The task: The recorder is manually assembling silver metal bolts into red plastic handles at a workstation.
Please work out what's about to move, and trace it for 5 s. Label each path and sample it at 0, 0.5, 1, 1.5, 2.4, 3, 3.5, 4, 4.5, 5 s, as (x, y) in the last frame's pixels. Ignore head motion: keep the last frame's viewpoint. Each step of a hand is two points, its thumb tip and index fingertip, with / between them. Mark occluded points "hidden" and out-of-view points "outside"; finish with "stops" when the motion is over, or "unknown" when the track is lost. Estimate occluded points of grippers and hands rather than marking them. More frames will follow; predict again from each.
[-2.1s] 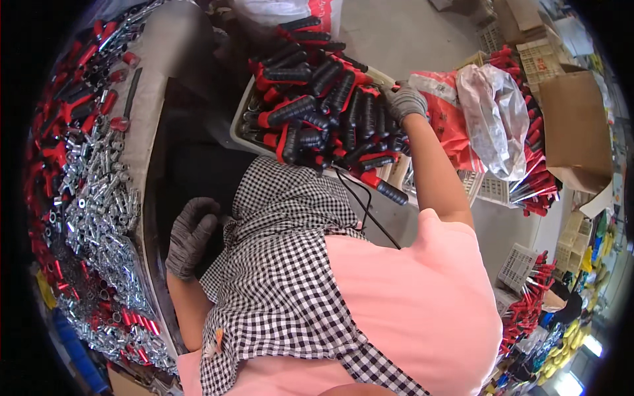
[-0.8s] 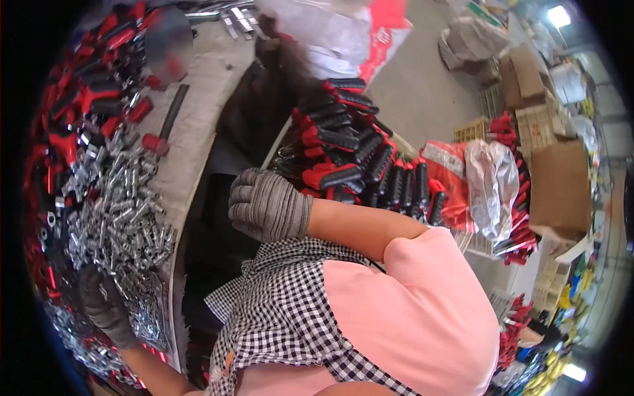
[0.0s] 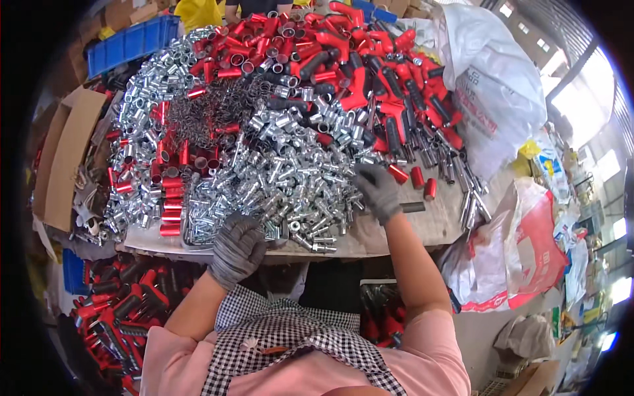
silver piston rod: hidden hidden (285, 233) (269, 229) (259, 267) (255, 262) (244, 260) (243, 267) (258, 269) (273, 271)
narrow silver tube: hidden hidden hidden hidden (245, 225) (240, 243) (233, 246) (232, 247) (252, 238) (262, 230)
left hand: (261, 243)/(260, 234) (248, 244)/(238, 224) (247, 153)/(243, 149) (244, 127)/(239, 135) (235, 223)/(238, 197) (226, 239)/(223, 196) (221, 237)/(219, 201) (224, 251)/(227, 216) (256, 258)/(256, 227) (270, 248)/(263, 214)
right hand: (356, 178)/(359, 170) (311, 200)/(311, 191) (269, 237)/(266, 222) (264, 234)/(260, 227) (258, 243)/(242, 246) (251, 264)/(247, 257) (243, 266)/(240, 254) (243, 273)/(236, 264) (257, 265)/(247, 247) (270, 260)/(267, 232)

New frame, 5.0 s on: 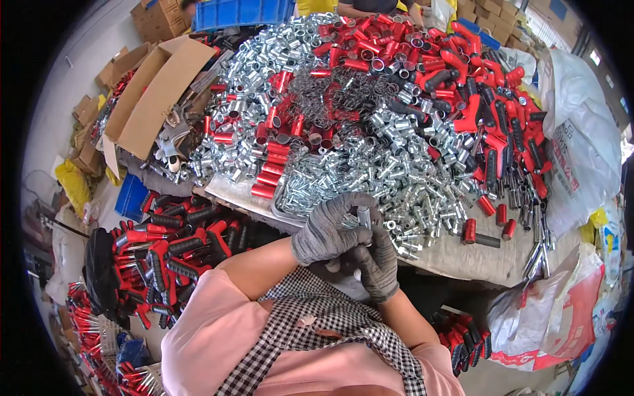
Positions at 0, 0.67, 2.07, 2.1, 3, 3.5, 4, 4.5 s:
silver piston rod: (360, 259) hidden hidden hidden (365, 269) (366, 277) (366, 284) (401, 271)
narrow silver tube: (364, 219) (398, 217) (378, 235) (376, 236) (357, 251) (348, 271) (356, 276) (389, 263)
wide silver sleeve: hidden hidden (323, 114) (327, 135) (322, 216) (341, 263) (335, 258) (366, 248)
left hand: (367, 237)/(371, 204) (364, 75)/(360, 69) (320, 118)/(328, 105) (317, 134)/(328, 118) (319, 215)/(323, 195) (344, 282)/(354, 262) (307, 206)/(294, 189) (326, 244)/(332, 224)
right hand: (361, 248)/(365, 222) (389, 235)/(394, 220) (370, 258)/(372, 242) (369, 260)/(370, 243) (359, 273)/(359, 258) (343, 292)/(351, 249) (354, 287)/(354, 270) (385, 276)/(392, 259)

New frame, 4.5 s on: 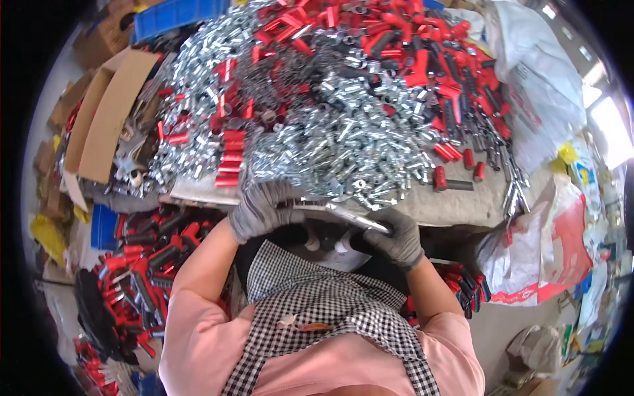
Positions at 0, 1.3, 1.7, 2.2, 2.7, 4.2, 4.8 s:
silver piston rod: (380, 229) (461, 232) (449, 232) (381, 246) (358, 249) hidden hidden
narrow silver tube: (367, 223) (459, 225) (443, 221) (360, 236) (340, 246) hidden hidden
wide silver sleeve: (341, 213) (454, 209) (437, 206) hidden hidden hidden hidden
large coil spring: (305, 205) (455, 212) (439, 212) hidden hidden hidden hidden
long slotted steel barrel: hidden (478, 148) (431, 161) (315, 213) (296, 233) (324, 252) (324, 250)
left hand: (300, 217)/(301, 195) (463, 140)/(472, 140) (420, 154)/(428, 135) (301, 219)/(305, 195) (280, 246)/(287, 220) (321, 267)/(324, 251) (317, 261)/(323, 238)
right hand: (366, 236)/(369, 218) (455, 232)/(460, 224) (443, 236)/(447, 224) (372, 254)/(374, 239) (346, 257)/(347, 243) (327, 278)/(332, 240) (330, 268)/(330, 243)

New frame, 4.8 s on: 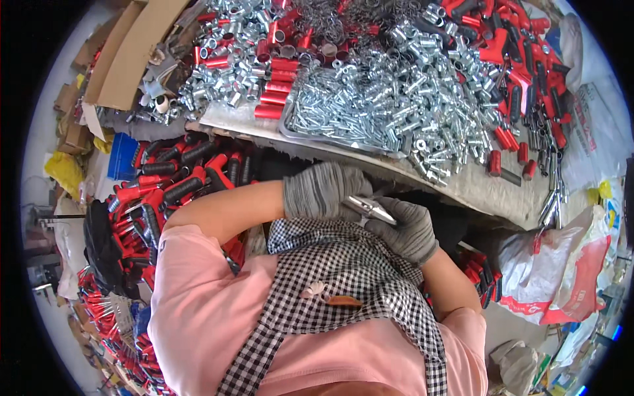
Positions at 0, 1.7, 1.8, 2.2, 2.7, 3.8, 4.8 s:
long slotted steel barrel: (368, 208) (384, 212) (395, 202) (437, 209) (492, 207) (356, 186) (346, 215)
red metal sleeve: (502, 138) (502, 138) (502, 138) (502, 138) (497, 145) (332, 132) (357, 179)
left hand: (357, 219)/(370, 194) (373, 196)/(377, 181) (379, 199)/(385, 177) (435, 218)/(441, 192) (499, 145)/(501, 135) (324, 131)/(338, 110) (366, 205)/(369, 202)
right hand: (369, 228)/(375, 202) (390, 229)/(405, 199) (403, 228)/(419, 192) (436, 236)/(450, 205) (482, 236)/(487, 219) (377, 225)/(354, 204) (434, 99)/(436, 84)

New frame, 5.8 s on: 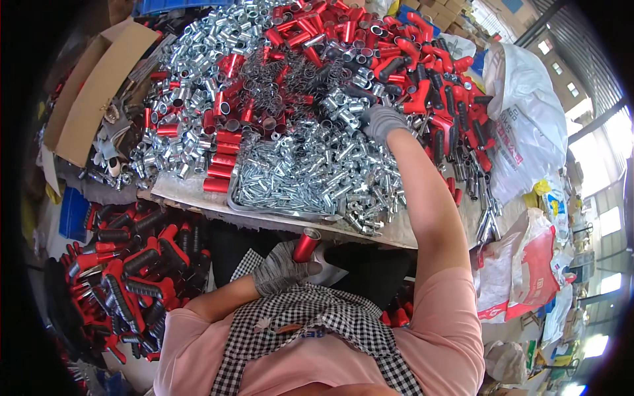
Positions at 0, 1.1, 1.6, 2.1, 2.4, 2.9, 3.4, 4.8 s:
red metal sleeve: (306, 246) (312, 239) (310, 233) (329, 246) (334, 240) (337, 243) (322, 244) (320, 279)
thin pin with spring: hidden hidden (382, 203) (374, 239) (370, 242) (350, 236) (340, 234) hidden
red and black plastic handle: (440, 135) (440, 135) (440, 135) (440, 135) (440, 135) (440, 135) (439, 144) (370, 271)
left hand: (319, 272)/(311, 264) (324, 257)/(321, 237) (316, 250)/(309, 225) (320, 255)/(324, 232) (329, 250)/(335, 226) (337, 259)/(345, 231) (323, 258)/(332, 226) (289, 291)/(299, 275)
right hand: (365, 127)/(366, 118) (401, 138)/(393, 144) (390, 196)/(386, 187) (386, 246)/(384, 237) (388, 250)/(384, 243) (410, 182)/(415, 166) (441, 148)/(435, 144) (355, 282)/(346, 269)

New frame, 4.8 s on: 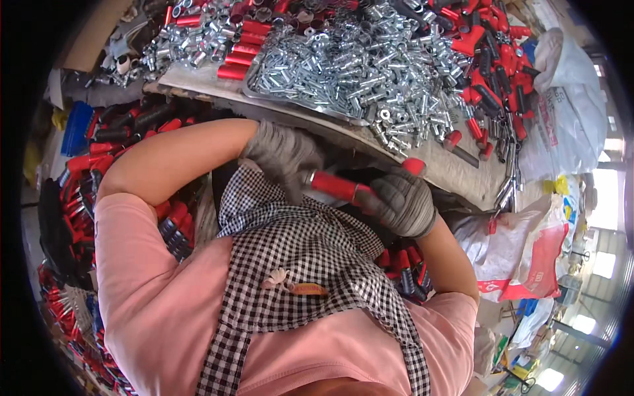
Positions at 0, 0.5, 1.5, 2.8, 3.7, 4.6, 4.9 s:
long slotted steel barrel: (295, 175) (281, 191) (305, 93) (320, 162) (327, 167) (323, 175) (321, 182)
red metal sleeve: (332, 184) (334, 200) (345, 152) hidden hidden hidden hidden
red and black plastic handle: (390, 190) (390, 201) (372, 196) (272, 192) hidden hidden (247, 176)
silver bolt-shaped nozzle: hidden hidden (400, 150) (397, 152) (346, 162) (335, 173) hidden
left hand: (293, 195)/(307, 180) (308, 210)/(312, 199) (295, 83)/(313, 74) (330, 174)/(329, 157) (335, 183)/(343, 163) (332, 196)/(337, 173) (329, 201)/(330, 179)
right hand: (370, 200)/(364, 181) (366, 210)/(362, 191) (360, 190)/(373, 160) (398, 157)/(404, 151) (448, 111)/(468, 103) (344, 191)/(344, 159) (335, 202)/(348, 165)

